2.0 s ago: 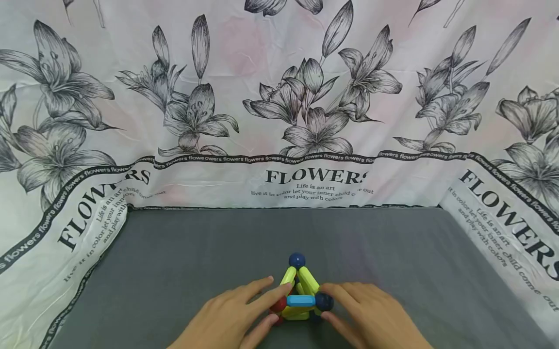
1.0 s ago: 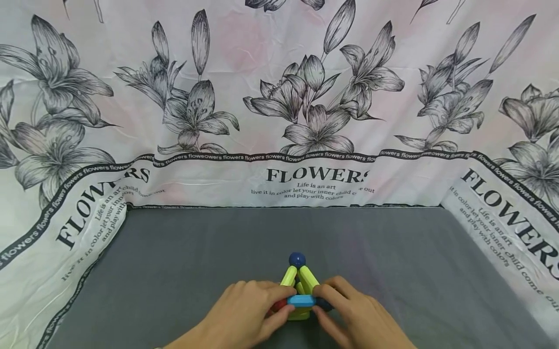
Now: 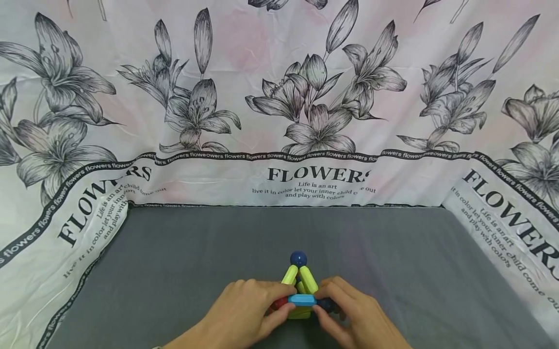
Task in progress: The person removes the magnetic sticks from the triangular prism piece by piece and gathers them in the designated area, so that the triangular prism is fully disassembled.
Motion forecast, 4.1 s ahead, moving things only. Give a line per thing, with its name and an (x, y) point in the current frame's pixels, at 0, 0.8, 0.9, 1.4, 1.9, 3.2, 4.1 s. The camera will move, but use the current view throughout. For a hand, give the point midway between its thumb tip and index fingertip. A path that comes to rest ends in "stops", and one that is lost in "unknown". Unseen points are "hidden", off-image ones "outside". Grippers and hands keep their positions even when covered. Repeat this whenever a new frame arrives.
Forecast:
dark blue magnetic ball: (326, 303) (327, 309) (327, 310) (328, 312) (334, 313) (377, 229) (375, 217)
right hand: (318, 305) (318, 306) (318, 307) (319, 309) (324, 307) (374, 229) (375, 215)

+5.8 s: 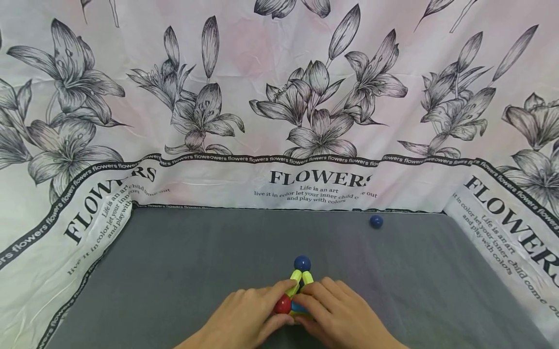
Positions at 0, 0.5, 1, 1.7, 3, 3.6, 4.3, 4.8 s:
short light blue magnetic stick: (300, 307) (298, 307) (301, 306) (348, 241) (346, 219) stops
right hand: (296, 308) (294, 304) (298, 301) (346, 243) (348, 216) (343, 217) (310, 280) (308, 282)

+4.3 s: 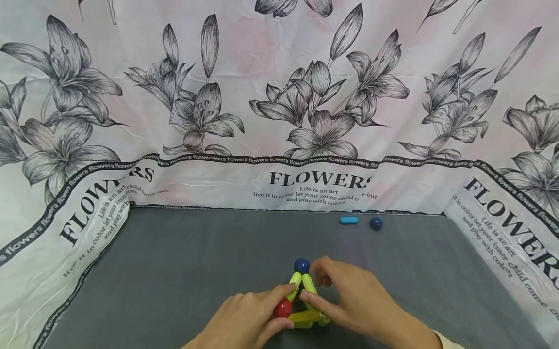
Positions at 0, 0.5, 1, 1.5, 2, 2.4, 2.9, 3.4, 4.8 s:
short lime green magnetic stick: (309, 286) (312, 289) (319, 282) (324, 272) (322, 268) (326, 263) (345, 240) (351, 232) (350, 229)
right hand: (311, 283) (308, 285) (317, 278) (320, 271) (321, 267) (326, 263) (346, 240) (354, 230) (352, 227)

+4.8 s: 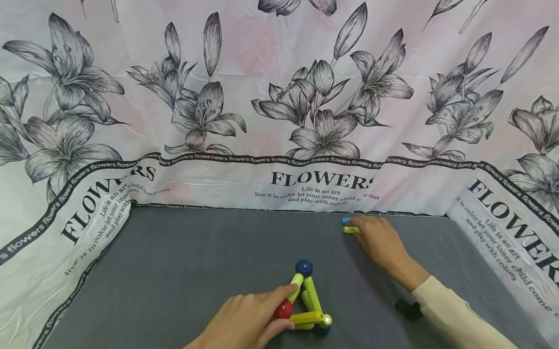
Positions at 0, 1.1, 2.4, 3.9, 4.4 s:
long yellow magnetic stick: (306, 318) (301, 320) hidden (392, 249) (400, 229)
right hand: (354, 228) (298, 321) (296, 333) (394, 248) (403, 228)

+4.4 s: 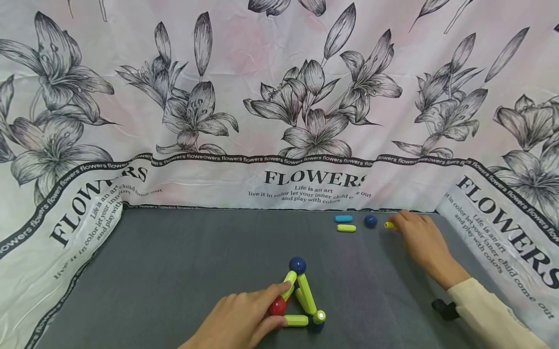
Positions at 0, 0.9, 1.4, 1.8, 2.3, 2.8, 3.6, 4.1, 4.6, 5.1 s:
short lime green magnetic stick: (320, 317) (320, 317) (320, 317) (320, 317) (318, 318) (328, 318) (331, 321) (331, 321) (333, 318) (345, 272)
right hand: (394, 225) (391, 219) (379, 220) (331, 289) (314, 322) (325, 322) (326, 326) (326, 326) (327, 322) (342, 273)

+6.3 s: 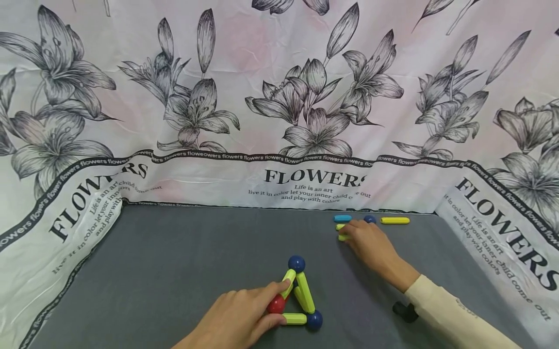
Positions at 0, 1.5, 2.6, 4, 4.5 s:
dark blue magnetic ball: (296, 264) (306, 270) (311, 277) (330, 265) (369, 236)
left hand: (293, 302) (283, 290) (280, 276) (280, 276) unknown
right hand: (346, 236) (306, 274) (307, 280) (322, 264) (366, 235)

